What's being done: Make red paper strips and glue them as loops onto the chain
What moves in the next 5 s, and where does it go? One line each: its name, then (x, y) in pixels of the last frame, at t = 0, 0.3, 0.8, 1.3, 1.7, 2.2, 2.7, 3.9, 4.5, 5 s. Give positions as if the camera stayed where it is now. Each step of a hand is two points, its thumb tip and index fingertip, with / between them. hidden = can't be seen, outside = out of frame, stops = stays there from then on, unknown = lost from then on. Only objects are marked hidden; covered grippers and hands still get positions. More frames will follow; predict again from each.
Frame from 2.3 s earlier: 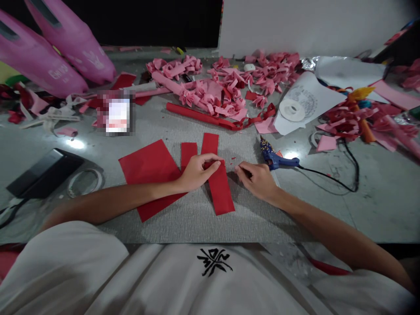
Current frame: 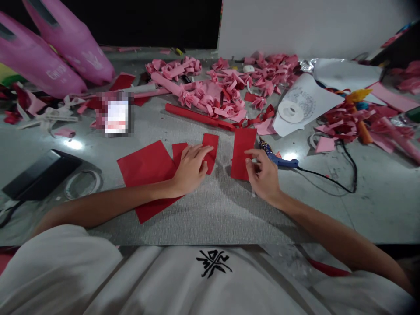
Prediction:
red paper strip: (243, 154) (245, 156) (244, 159) (229, 172) (225, 174) (225, 174) (226, 176) (228, 180) (229, 180) (227, 186)
left hand: (205, 161)/(215, 151) (213, 167)/(218, 161) (207, 163)/(216, 153) (213, 166)/(218, 162) (218, 168)/(219, 167) (213, 169)/(217, 168) (217, 174)/(221, 169) (224, 184)/(221, 185) (224, 186)/(222, 185) (228, 187)/(225, 192)
right hand: (248, 160)/(245, 153) (249, 160)/(246, 155) (249, 160)/(243, 157) (234, 169)/(232, 158) (236, 169)/(231, 166) (237, 175)/(234, 177) (235, 175)/(234, 176) (237, 181)/(237, 181) (238, 184)/(236, 182) (231, 185)/(228, 188)

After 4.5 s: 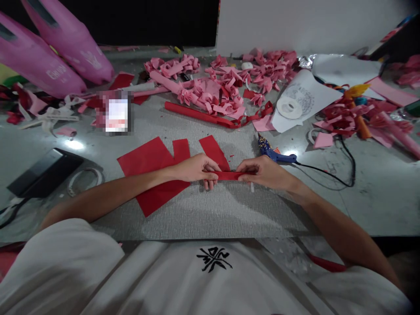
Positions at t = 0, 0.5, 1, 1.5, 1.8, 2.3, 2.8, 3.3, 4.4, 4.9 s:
red paper strip: (228, 176) (226, 181) (236, 161) (229, 170) (243, 157) (223, 164) (227, 165) (227, 168) (224, 173) (223, 174)
left hand: (223, 181)/(222, 181) (227, 182)/(224, 188) (223, 162)/(220, 169) (221, 168)/(222, 172) (207, 149)/(210, 151) (217, 165)/(217, 165) (217, 163)/(218, 165) (210, 167)/(217, 170) (216, 168)/(215, 171) (223, 176)/(218, 178)
right hand: (237, 180)/(235, 178) (230, 180)/(228, 184) (256, 149)/(250, 149) (237, 171)/(242, 180) (256, 155)/(260, 170) (236, 165)/(229, 162) (238, 164)/(236, 167) (242, 169)/(239, 171) (229, 174)/(230, 173) (229, 177)/(229, 177)

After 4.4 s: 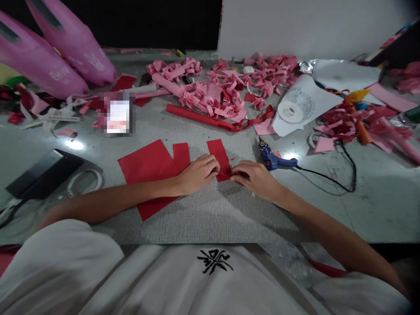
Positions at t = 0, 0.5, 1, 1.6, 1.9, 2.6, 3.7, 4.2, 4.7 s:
red paper strip: (224, 176) (224, 178) (226, 181) (229, 181) (236, 171) (228, 178) (269, 146) (297, 125) (299, 123)
red paper loop chain with long handle: (221, 124) (221, 124) (221, 124) (221, 124) (221, 124) (221, 124) (221, 124) (221, 124) (239, 127)
left hand: (217, 172)/(216, 175) (224, 179)/(219, 181) (221, 180)/(221, 183) (223, 181)/(222, 184) (217, 169)/(220, 174) (223, 175)/(220, 181) (261, 139)/(254, 137) (277, 108)/(277, 101) (282, 125)/(282, 121)
right hand: (230, 177)/(230, 177) (229, 180)/(230, 180) (232, 181)/(234, 182) (238, 183)/(236, 182) (260, 165)/(258, 172) (232, 179)/(233, 182) (277, 149)/(270, 153) (301, 130)/(296, 138) (284, 133)/(279, 135)

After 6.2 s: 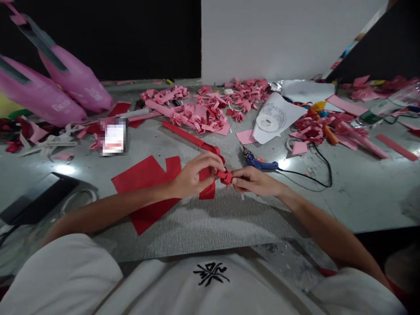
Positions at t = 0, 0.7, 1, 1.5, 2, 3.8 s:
red paper strip: (228, 179) (227, 189) (218, 191) (222, 184) (217, 193) (213, 169)
blue hot glue gun: (256, 162) (256, 162) (256, 162) (256, 162) (256, 162) (260, 151)
left hand: (220, 177)/(227, 173) (214, 202)/(228, 204) (217, 197)/(224, 194) (219, 186)/(215, 189) (210, 201)/(213, 202) (213, 171)/(211, 169)
right hand: (231, 182)/(228, 191) (230, 192)/(232, 198) (232, 180)/(235, 185) (227, 179)/(227, 183) (227, 199)/(223, 198) (260, 160)/(256, 152)

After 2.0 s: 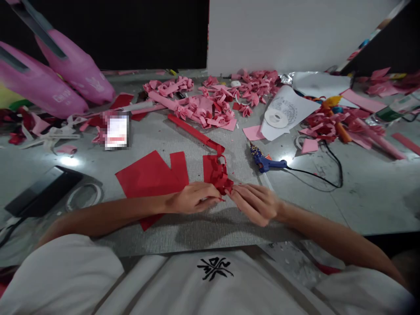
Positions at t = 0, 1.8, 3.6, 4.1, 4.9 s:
red paper strip: (224, 192) (220, 166) stops
blue hot glue gun: (263, 162) (267, 148) (261, 165) (254, 167) (261, 165)
left hand: (217, 200)/(219, 201) (219, 168)/(217, 166) (219, 165)/(217, 166) stops
right hand: (234, 198)/(230, 197) (269, 158)/(265, 149) (256, 178)/(260, 181) (253, 178)/(252, 178) (256, 177)/(257, 178)

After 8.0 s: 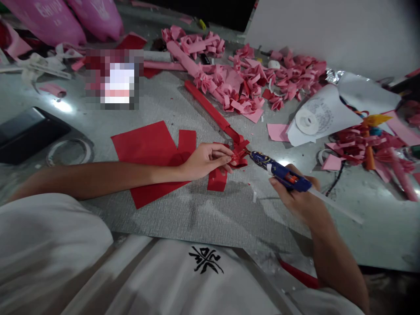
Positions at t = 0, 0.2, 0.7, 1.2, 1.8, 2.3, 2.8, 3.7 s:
blue hot glue gun: (282, 172) (292, 169) (269, 178) (267, 178) (268, 175) (284, 178) (274, 175) (272, 176)
right hand: (273, 179)/(274, 181) (279, 177)/(280, 181) (261, 183)/(267, 183) (260, 184)/(267, 183) (261, 182)/(267, 181) (269, 181)/(276, 186) (262, 182)/(266, 181) (264, 181)/(270, 181)

